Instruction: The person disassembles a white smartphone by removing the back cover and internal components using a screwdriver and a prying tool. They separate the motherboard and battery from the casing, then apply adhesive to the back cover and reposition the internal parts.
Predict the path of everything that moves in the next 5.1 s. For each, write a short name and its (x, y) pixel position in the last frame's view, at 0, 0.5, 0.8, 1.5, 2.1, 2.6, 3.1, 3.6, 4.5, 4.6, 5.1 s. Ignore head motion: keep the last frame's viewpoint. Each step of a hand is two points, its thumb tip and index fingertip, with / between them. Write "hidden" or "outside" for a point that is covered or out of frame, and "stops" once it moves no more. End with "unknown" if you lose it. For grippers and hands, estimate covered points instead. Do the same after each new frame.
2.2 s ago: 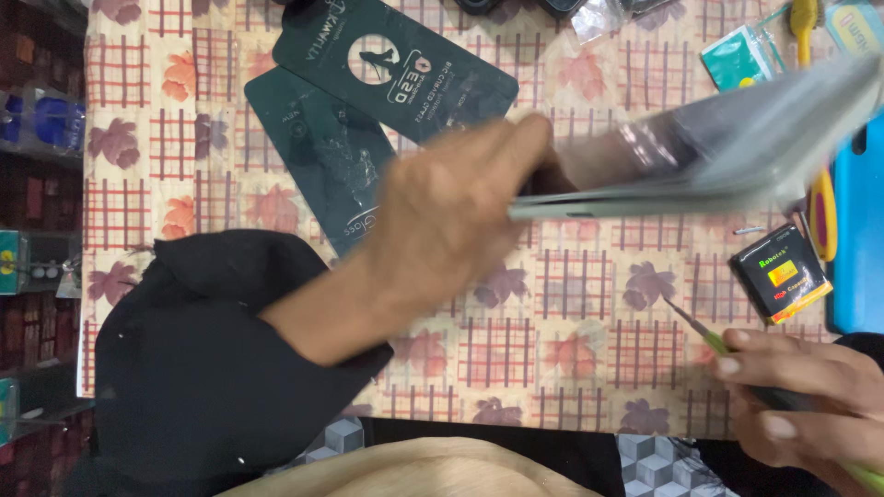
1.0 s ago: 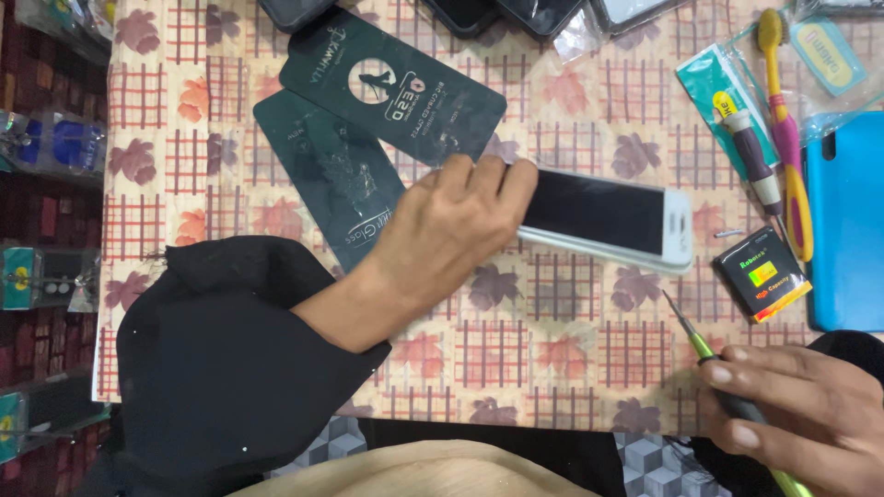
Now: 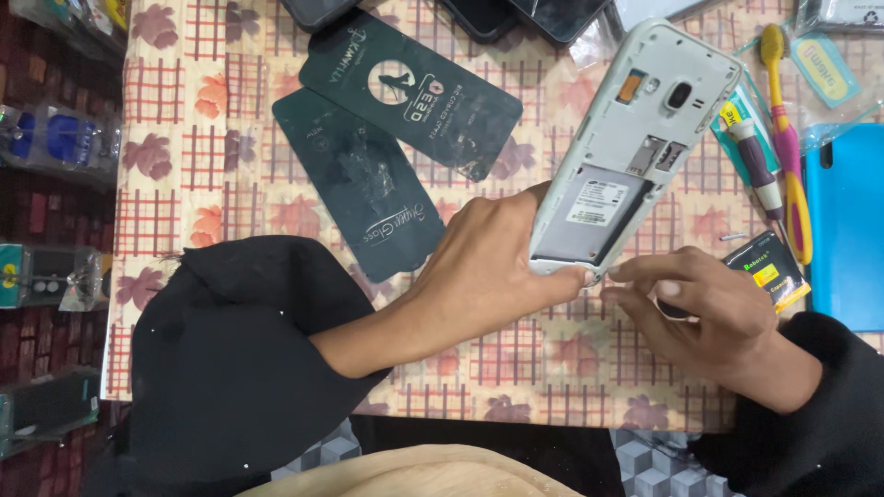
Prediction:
white smartphone: (635, 155) (650, 157) (652, 164) (657, 158) (627, 165) (685, 218) (613, 185) (555, 178) (601, 117) (633, 122) (594, 260)
green and black screwdriver: (673, 306) (652, 321) (632, 304) (683, 292) (706, 302) (704, 316) (736, 299) (720, 262) (780, 260) (772, 289) (774, 377)
left hand: (572, 275)/(573, 229) (575, 268)/(561, 219) (575, 275)/(561, 228) (576, 272)/(562, 231) (597, 272)/(578, 222) (605, 302)/(594, 262) (593, 281)/(592, 240) (612, 294)/(610, 259) (551, 221)/(539, 134) (531, 191)/(522, 156) (542, 209)/(524, 223)
right hand: (613, 289)/(668, 271) (598, 284)/(646, 276) (593, 287)/(635, 262) (634, 260)/(680, 247) (619, 283)/(704, 263) (624, 294)/(715, 265) (652, 274)/(732, 253) (657, 263)/(695, 212) (733, 267)/(825, 234) (742, 289)/(831, 285) (779, 424)/(852, 415)

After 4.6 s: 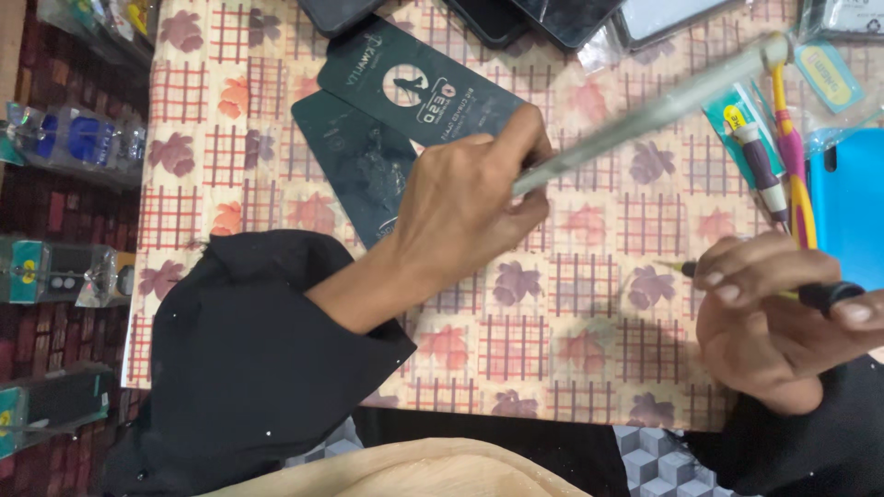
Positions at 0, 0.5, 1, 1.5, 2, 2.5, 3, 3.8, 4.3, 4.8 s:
white smartphone: (642, 121) (602, 259) (565, 73) (564, 67) (632, 131) (639, 152) (640, 152) (637, 157) (642, 156) (645, 159)
green and black screwdriver: (780, 289) (782, 376) (698, 374) (688, 279) (745, 341) (723, 380) (721, 382) (708, 388) (708, 389) (694, 392)
left hand: (540, 189)/(531, 154) (550, 208)/(531, 221) (530, 187)/(518, 136) (572, 208)/(555, 128) (583, 252)/(579, 181) (580, 269)/(579, 207) (581, 272)/(579, 210) (579, 276)/(575, 221) stops
right hand: (750, 288)/(839, 285) (786, 424)/(860, 414) (667, 399)/(688, 387) (694, 315)/(715, 256) (720, 376)/(749, 346) (741, 428)/(734, 380) (797, 422)/(726, 379) (713, 437)/(715, 392) (691, 427)/(718, 394) (688, 429)/(702, 404)

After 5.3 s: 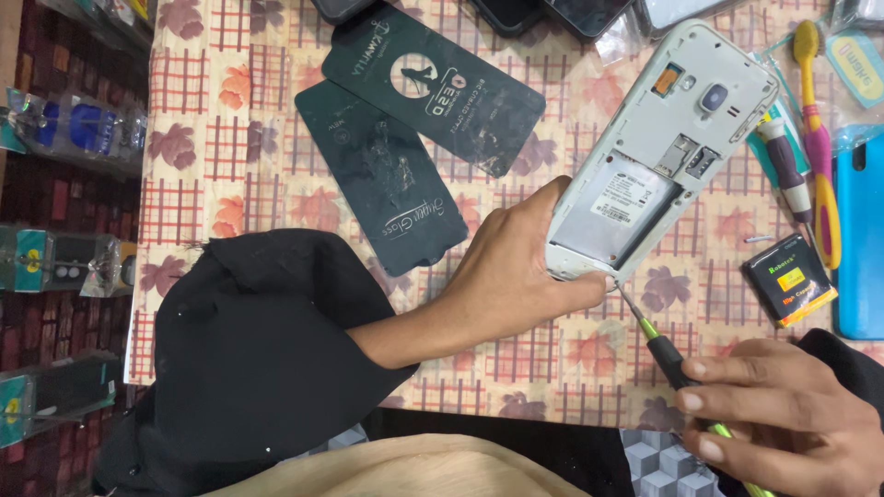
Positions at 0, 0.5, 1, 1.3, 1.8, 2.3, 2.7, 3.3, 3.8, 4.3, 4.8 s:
white smartphone: (660, 156) (661, 158) (659, 157) (663, 158) (667, 164) (650, 146) (623, 166) (606, 153) (638, 236) (624, 158) (638, 177)
green and black screwdriver: (693, 395) (685, 396) (680, 396) (684, 396) (686, 399) (707, 385) (630, 391) (663, 381) (701, 421) (712, 389) (801, 341)
left hand: (599, 280)/(593, 222) (599, 281)/(595, 223) (598, 283)/(594, 222) (598, 284)/(599, 223) (598, 289)/(593, 231) (598, 267)/(579, 211) (593, 277)/(562, 225) (597, 281)/(577, 216) (558, 207)/(552, 212) (529, 222)/(521, 188) (594, 291)/(600, 220)
right hand: (702, 438)/(705, 440) (680, 448)/(702, 448) (676, 447)/(696, 445) (680, 447)/(700, 439) (677, 432)/(702, 427) (665, 335)/(642, 307) (617, 334)/(615, 312) (618, 332)/(633, 304) (654, 391)/(665, 369) (642, 373)/(661, 348) (697, 306)/(714, 293)

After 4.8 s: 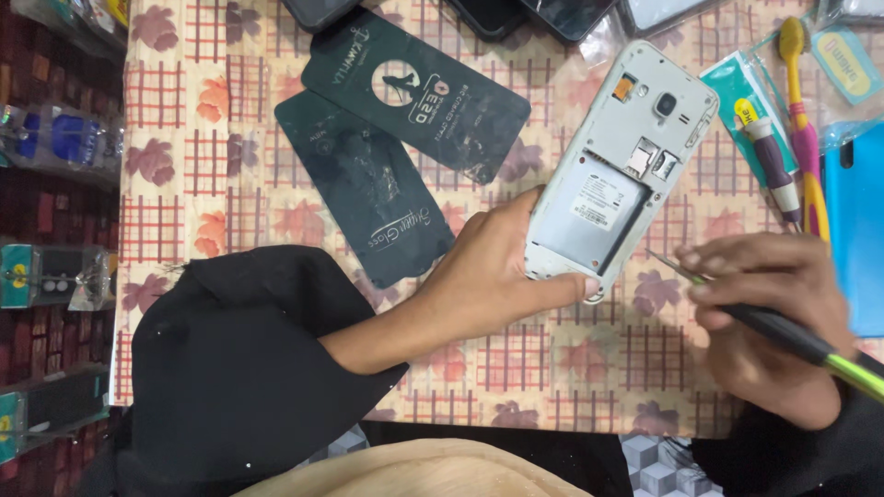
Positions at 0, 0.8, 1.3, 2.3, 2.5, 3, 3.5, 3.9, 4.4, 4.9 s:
white smartphone: (622, 173) (626, 188) stops
green and black screwdriver: (787, 333) (771, 354) (756, 368) (750, 379) (743, 379) (733, 378) (725, 380) (732, 376) (732, 387) (725, 388)
left hand: (582, 289)/(586, 216) (584, 298)/(584, 235) (589, 302)/(588, 237) (585, 299)/(578, 240) (589, 300)/(581, 239) (588, 300)/(574, 244) (582, 296)/(572, 240) (586, 299)/(572, 245) (583, 296)/(572, 242) (582, 298)/(566, 246)
right hand: (684, 300)/(701, 287) (695, 367)/(689, 314) (704, 379)/(680, 329) (691, 414)/(665, 367) (654, 391)/(708, 354) (686, 379)/(715, 375) (675, 370)/(700, 366) (670, 366)/(679, 343) (689, 403)/(717, 358) (685, 403)/(696, 360)

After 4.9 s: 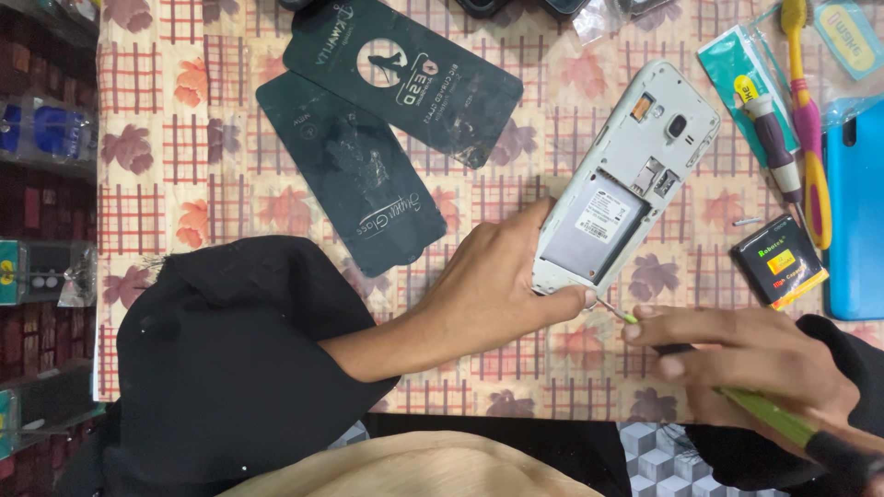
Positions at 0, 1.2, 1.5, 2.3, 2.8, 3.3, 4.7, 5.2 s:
white smartphone: (626, 185) (579, 78) (619, 128) (633, 167) (654, 184) (618, 248) (612, 359) (621, 297)
green and black screwdriver: (725, 385) (736, 336) (665, 311) (605, 341) (739, 196) (690, 240) (628, 444) (702, 314)
left hand: (580, 295)/(563, 241) (516, 201)/(505, 145) (572, 252)/(561, 195) (583, 281)/(570, 226) (622, 293)/(611, 231) (579, 290)/(543, 248) (562, 334)/(536, 309) (571, 287)/(577, 223)
right hand: (684, 400)/(696, 357) (694, 325)/(756, 332) (618, 292)/(674, 288) (615, 304)/(610, 303) (683, 213)/(732, 132) (615, 269)/(680, 197) (576, 435)/(595, 359) (623, 322)/(655, 242)

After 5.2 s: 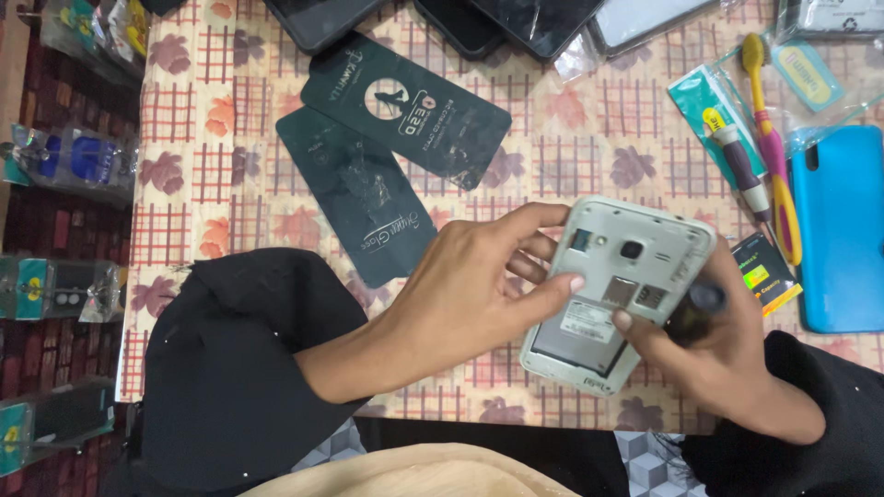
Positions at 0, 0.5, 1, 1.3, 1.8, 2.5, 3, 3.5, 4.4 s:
white smartphone: (617, 294) (588, 251) (609, 219) (605, 221) (612, 220) (599, 212) (601, 210) (599, 199) (589, 199)
green and black screwdriver: (695, 311) (674, 225) (710, 202) (702, 197) (697, 196) (700, 190) (694, 178) (694, 165) (682, 164)
left hand: (570, 281)/(575, 223) (554, 235)/(532, 216) (575, 207)/(553, 175) (573, 209)/(549, 181) (578, 188)/(575, 148) (582, 204)/(561, 143) (573, 227)/(540, 199) (569, 218)/(535, 195) (561, 217)/(529, 193)
right hand: (621, 320)/(649, 244) (593, 264)/(642, 246) (613, 230)/(681, 131) (607, 230)/(669, 141) (616, 232)/(680, 141) (608, 220)/(673, 134) (595, 221)/(669, 119) (589, 215)/(665, 114) (585, 212)/(657, 117)

